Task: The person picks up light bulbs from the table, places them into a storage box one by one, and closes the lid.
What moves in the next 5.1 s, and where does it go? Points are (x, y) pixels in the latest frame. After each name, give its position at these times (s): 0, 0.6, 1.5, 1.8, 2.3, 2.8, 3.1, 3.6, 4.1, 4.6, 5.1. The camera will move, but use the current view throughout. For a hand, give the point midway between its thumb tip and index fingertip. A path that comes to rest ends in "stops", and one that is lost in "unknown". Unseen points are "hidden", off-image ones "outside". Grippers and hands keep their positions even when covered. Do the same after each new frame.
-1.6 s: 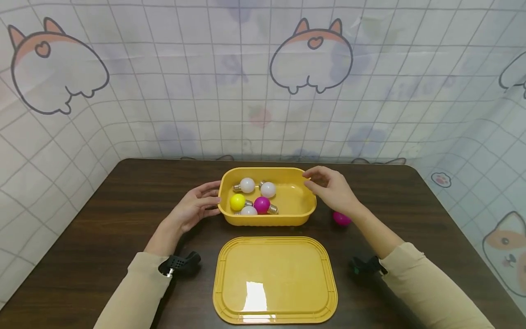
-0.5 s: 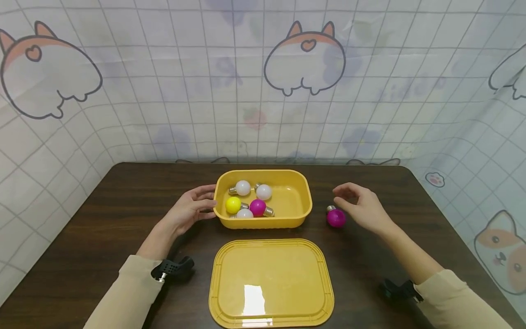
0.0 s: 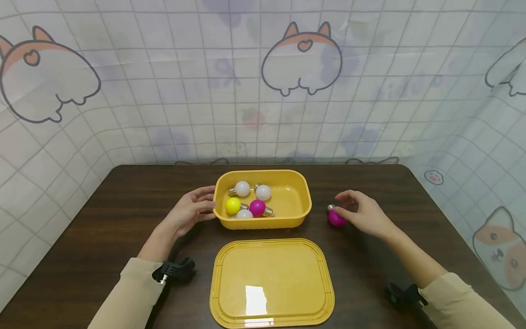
magenta light bulb: (336, 217) (339, 215) (339, 210) (334, 201) (327, 194) (318, 189) (311, 187) (303, 187) (294, 186) (285, 189) (280, 187)
right hand: (331, 203) (331, 212) (330, 207) (326, 200) (320, 194) (312, 188) (305, 186) (297, 186) (288, 185) (279, 189) (275, 186)

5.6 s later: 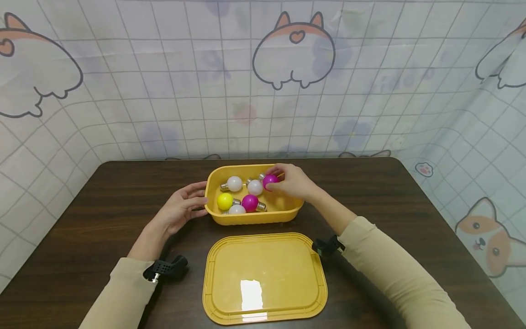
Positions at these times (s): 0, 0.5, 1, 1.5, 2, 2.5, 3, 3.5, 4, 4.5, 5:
magenta light bulb: (270, 183) (266, 185) (261, 189) (261, 193) (272, 186) stops
left hand: (210, 190) (210, 190) (210, 190) (210, 190) (209, 190) (204, 194) (200, 208) (203, 223) (205, 236) (207, 242) (208, 243)
right hand: (265, 181) (262, 185) (259, 186) (260, 179) (273, 173) (290, 175) (310, 188) (319, 216) (322, 233) (318, 245) (316, 249)

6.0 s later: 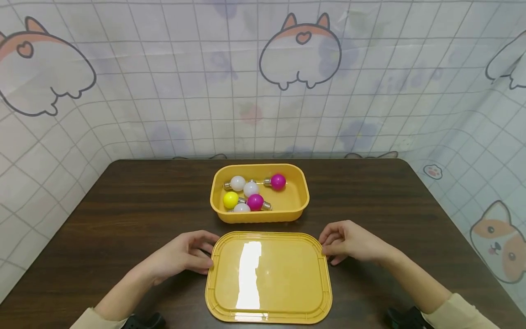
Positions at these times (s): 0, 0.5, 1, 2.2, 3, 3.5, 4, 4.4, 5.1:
yellow plastic box lid: (269, 277) (266, 273) (268, 272) (274, 232) (270, 216) (270, 206) (269, 194) (267, 184) (268, 177)
left hand: (220, 247) (218, 243) (219, 242) (218, 217) (216, 207) (216, 198) (215, 190) (213, 185) (211, 183)
right hand: (318, 244) (317, 241) (317, 246) (321, 209) (320, 200) (320, 194) (321, 187) (324, 179) (325, 176)

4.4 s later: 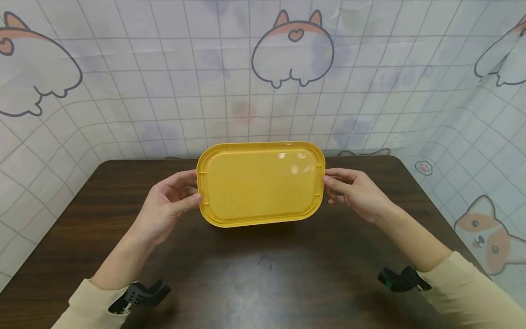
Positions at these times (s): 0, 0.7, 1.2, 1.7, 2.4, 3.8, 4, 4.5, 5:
yellow plastic box lid: (261, 184) (261, 177) (262, 184) (264, 194) (265, 197) (261, 196) stops
left hand: (206, 186) (203, 183) (204, 192) (206, 198) (209, 203) (208, 190) stops
right hand: (317, 178) (318, 174) (316, 176) (315, 183) (315, 184) (309, 184) (308, 184) (308, 186) (302, 185)

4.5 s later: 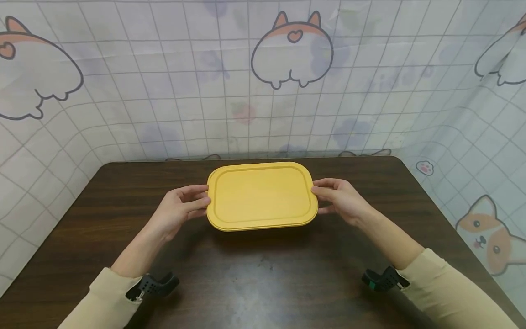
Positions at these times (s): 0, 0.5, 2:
right hand: (308, 186) (303, 185) (296, 177)

